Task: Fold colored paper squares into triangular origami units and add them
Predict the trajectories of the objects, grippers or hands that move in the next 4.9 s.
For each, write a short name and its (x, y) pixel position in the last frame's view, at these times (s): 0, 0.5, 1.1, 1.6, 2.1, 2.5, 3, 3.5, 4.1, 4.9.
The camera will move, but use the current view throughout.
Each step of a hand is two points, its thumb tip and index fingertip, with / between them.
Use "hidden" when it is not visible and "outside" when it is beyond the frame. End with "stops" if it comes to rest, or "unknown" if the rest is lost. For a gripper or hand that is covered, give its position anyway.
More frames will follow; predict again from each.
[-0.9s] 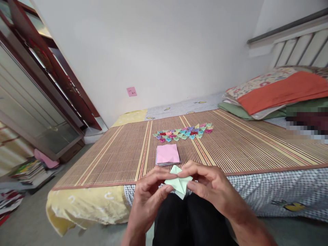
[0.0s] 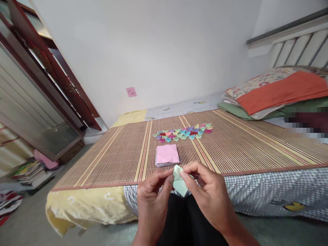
light green origami paper: (179, 182) (179, 184) (180, 188) (183, 187) (180, 186) (178, 182) (177, 180) (178, 181) (181, 188) (184, 192)
left hand: (174, 176)/(177, 172) (174, 177)/(177, 173) (176, 177)/(178, 175) (185, 182)/(181, 189) (180, 177)/(176, 185) (176, 176)/(174, 180) (174, 173)/(173, 181) (176, 175)/(175, 184) (179, 178)/(176, 195) (186, 183)/(182, 187)
right hand: (181, 172)/(182, 178) (181, 171)/(185, 180) (180, 172)/(181, 173) (181, 173)/(184, 180) (178, 174)/(180, 181) (179, 175)/(183, 186) (182, 173)/(181, 184) (182, 172)/(182, 183) (176, 174)/(178, 184) (174, 175)/(179, 187)

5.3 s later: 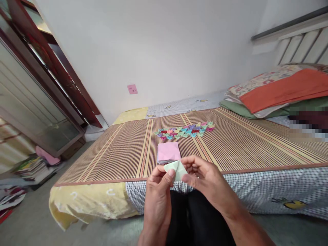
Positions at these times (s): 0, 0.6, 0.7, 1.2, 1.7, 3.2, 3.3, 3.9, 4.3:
left hand: (174, 169)/(170, 175) (178, 173)/(174, 177) (176, 172)/(172, 176) (171, 172)/(172, 172) (171, 175)/(176, 172) (170, 176)/(174, 170) (170, 177)/(175, 172) (166, 172)/(165, 166) (167, 174)/(170, 167)
right hand: (178, 175)/(177, 166) (183, 172)/(185, 180) (182, 171)/(182, 177) (184, 171)/(180, 177) (191, 171)/(184, 172) (185, 173)/(180, 171) (185, 173)/(180, 171) (185, 170)/(179, 165) (185, 170)/(178, 164)

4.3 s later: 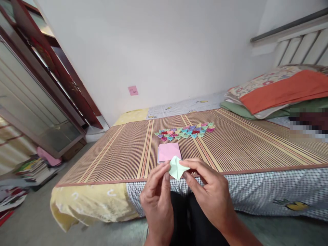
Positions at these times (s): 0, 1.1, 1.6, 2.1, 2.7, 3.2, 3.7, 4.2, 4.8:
light green origami paper: (177, 168) (178, 171) (179, 174) (181, 175) (178, 174) (178, 175) (179, 177) (179, 180) (181, 184)
left hand: (168, 175)/(171, 167) (173, 174)/(174, 173) (173, 178)/(176, 177) (182, 175)/(186, 178) (172, 171)/(175, 179) (176, 174)/(180, 182) (175, 174)/(177, 181) (173, 178)/(180, 186) (179, 183)/(186, 196)
right hand: (186, 170)/(179, 164) (185, 171)/(185, 175) (184, 171)/(186, 169) (182, 172)/(183, 180) (179, 176)/(182, 185) (182, 175)/(186, 187) (182, 178)/(187, 190) (188, 179)/(183, 176) (189, 182)/(186, 189)

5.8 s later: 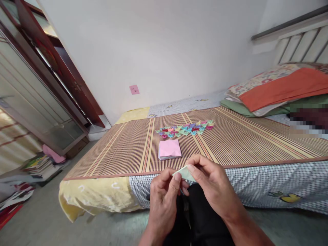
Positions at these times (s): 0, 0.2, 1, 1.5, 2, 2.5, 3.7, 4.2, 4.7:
light green origami paper: (184, 174) (185, 173) (176, 169) (181, 177) (181, 171) (185, 175) (182, 170) (187, 167) (188, 170)
left hand: (179, 171)/(186, 186) (185, 172)/(186, 182) (176, 167)/(177, 176) (178, 168)/(177, 178) (177, 165)/(177, 168) (181, 165)/(192, 169) (192, 170)/(185, 173) (187, 170)/(186, 180) (190, 173)/(185, 177)
right hand: (187, 164)/(188, 173) (185, 165)/(188, 174) (182, 169)/(184, 179) (185, 172)/(191, 180) (185, 170)/(182, 173) (191, 168)/(178, 170) (184, 160)/(184, 170) (190, 158)/(189, 167) (191, 164)/(191, 173)

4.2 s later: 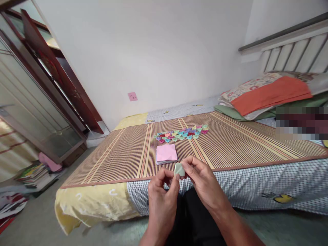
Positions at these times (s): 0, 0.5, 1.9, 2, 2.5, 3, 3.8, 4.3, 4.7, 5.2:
light green origami paper: (179, 169) (179, 172) (170, 169) (170, 169) (169, 156) (167, 133) (162, 134) stops
left hand: (179, 172)/(179, 182) (181, 175)/(177, 179) (169, 173)/(172, 188) (171, 172)/(172, 180) (170, 154)/(170, 158) (165, 135)/(167, 133) (161, 137)/(161, 134) (160, 136)/(161, 135) stops
right hand: (181, 161)/(181, 170) (182, 166)/(182, 175) (172, 167)/(177, 179) (172, 168)/(179, 180) (168, 152)/(173, 158) (167, 129)/(167, 130) (164, 134)/(163, 134) stops

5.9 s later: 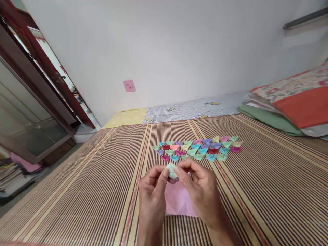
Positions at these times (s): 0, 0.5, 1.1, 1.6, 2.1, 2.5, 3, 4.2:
left hand: (167, 169)/(172, 172) (171, 170)/(173, 176) (170, 171)/(171, 175) (169, 169)/(166, 170) (175, 172)/(170, 167) (168, 171)/(169, 168) (166, 171)/(166, 168) (167, 172)/(164, 170)
right hand: (174, 167)/(175, 173) (175, 169)/(178, 181) (177, 171)/(181, 183) (170, 174)/(173, 176) (179, 168)/(179, 174) (179, 168)/(173, 170) (175, 170)/(172, 171) (175, 171)/(168, 169)

